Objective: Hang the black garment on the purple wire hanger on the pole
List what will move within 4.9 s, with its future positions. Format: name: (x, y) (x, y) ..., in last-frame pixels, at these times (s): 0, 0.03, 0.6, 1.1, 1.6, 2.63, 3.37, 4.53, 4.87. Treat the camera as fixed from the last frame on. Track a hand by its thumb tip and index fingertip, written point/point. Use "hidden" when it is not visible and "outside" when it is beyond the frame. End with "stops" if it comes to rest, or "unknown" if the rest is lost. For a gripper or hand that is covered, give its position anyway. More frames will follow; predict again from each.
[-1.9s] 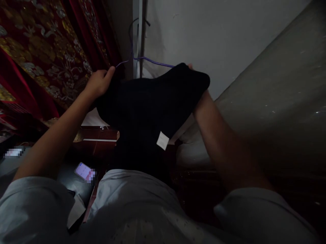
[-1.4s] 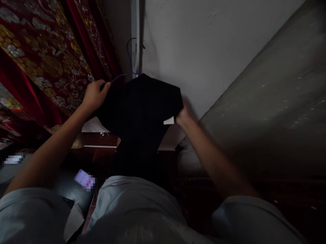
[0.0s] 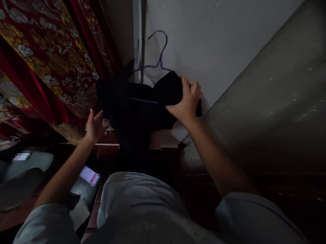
black garment: (140, 112) (140, 108) (142, 105) (145, 105) (146, 107) (144, 105) (144, 104) (141, 108) (152, 128)
purple wire hanger: (159, 68) (160, 64) (149, 76) stops
left hand: (95, 105)/(110, 109) (98, 108)/(112, 112) (132, 132)/(127, 129) (134, 143)/(120, 136) (146, 141)/(143, 140) (149, 138)/(149, 138) (142, 138)/(144, 137) unknown
right hand: (164, 101)/(179, 76) (165, 98)/(180, 73) (147, 115)/(154, 109) (146, 134)/(145, 138) (145, 133)/(146, 141) (146, 136)/(148, 140) (153, 98)/(153, 103) (141, 122)/(143, 126) (174, 126)/(171, 131)

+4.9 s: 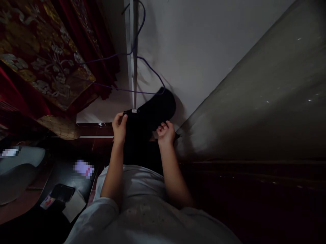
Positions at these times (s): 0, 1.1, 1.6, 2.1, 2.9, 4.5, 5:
black garment: (145, 121) (144, 140) (137, 118) (142, 119) (147, 103) (144, 104) (159, 94)
purple wire hanger: (133, 60) (133, 60) (133, 60) (153, 49) (141, 51) (138, 57) (146, 33)
left hand: (126, 115)/(126, 116) (137, 148)/(135, 145) (125, 126)/(127, 107) unknown
right hand: (168, 118)/(165, 124) (167, 122)/(159, 125) (144, 83)/(142, 87) (166, 85)/(173, 90) (189, 76)/(201, 58) (184, 78)/(169, 83) (199, 82)/(193, 79)

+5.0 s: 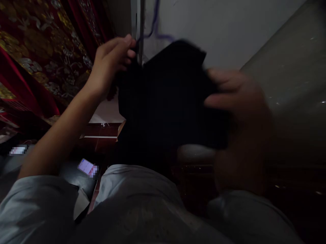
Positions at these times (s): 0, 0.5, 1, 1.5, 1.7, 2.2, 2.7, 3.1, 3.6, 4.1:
black garment: (166, 95) (152, 88) (142, 83) (141, 96) (139, 97) (140, 98) (140, 99) (139, 98) (138, 99) (131, 94)
purple wire hanger: (154, 37) (144, 28) (137, 22) (136, 53) (135, 60) stops
right hand: (206, 82)/(200, 80) (159, 109)/(157, 99) (198, 31)/(187, 39) (200, 67)/(189, 69) (195, 92)/(202, 87) (136, 128)/(140, 131) (140, 130)/(143, 135) (139, 130)/(141, 134) (142, 128)/(142, 133) (144, 71)/(142, 86)

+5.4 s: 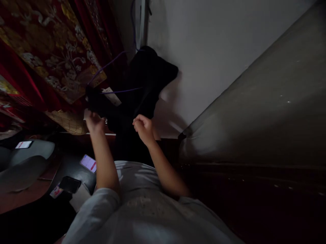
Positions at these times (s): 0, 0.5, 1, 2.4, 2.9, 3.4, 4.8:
black garment: (135, 95) (148, 107) (143, 130) (135, 109) (151, 104) (150, 95) (146, 82)
purple wire hanger: (134, 53) (134, 53) (134, 53) (141, 48) (140, 51) (136, 48) (183, 30)
right hand: (134, 120)/(136, 125) (160, 121)/(166, 113) (148, 125)/(149, 130) (158, 79)/(163, 86) unknown

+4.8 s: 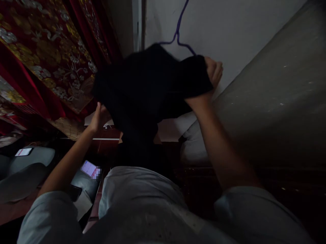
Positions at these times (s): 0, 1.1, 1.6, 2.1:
black garment: (145, 88) (135, 105) (132, 107) (137, 100)
purple wire hanger: (177, 42) (144, 62) stops
left hand: (101, 100)/(113, 105) (122, 142)/(120, 142) (127, 142)/(112, 134) (147, 134)/(150, 130)
right hand: (184, 75)/(194, 62) (145, 124)/(143, 133) (145, 131)/(146, 139) (142, 125)/(149, 133)

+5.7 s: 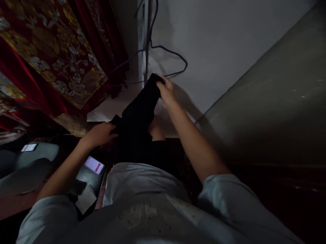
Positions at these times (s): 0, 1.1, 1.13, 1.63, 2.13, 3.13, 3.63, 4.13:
black garment: (138, 115) (156, 115) (156, 115) (151, 115) (145, 114) (158, 101) (162, 90) (158, 101)
purple wire hanger: (150, 52) (169, 44) (169, 44) (167, 44) (164, 48) (147, 51) (150, 41) (127, 46)
left hand: (118, 134)/(113, 133) (119, 135)/(125, 135) (120, 138)/(124, 138) (117, 103)/(114, 105) (105, 96)/(108, 97) (126, 62)/(126, 65) (123, 63)/(125, 61) (116, 46)/(135, 48)
right hand: (154, 81)/(154, 80) (187, 80)/(200, 87) (186, 80)/(199, 88) (185, 81)/(197, 88) (181, 84)/(192, 92) unknown

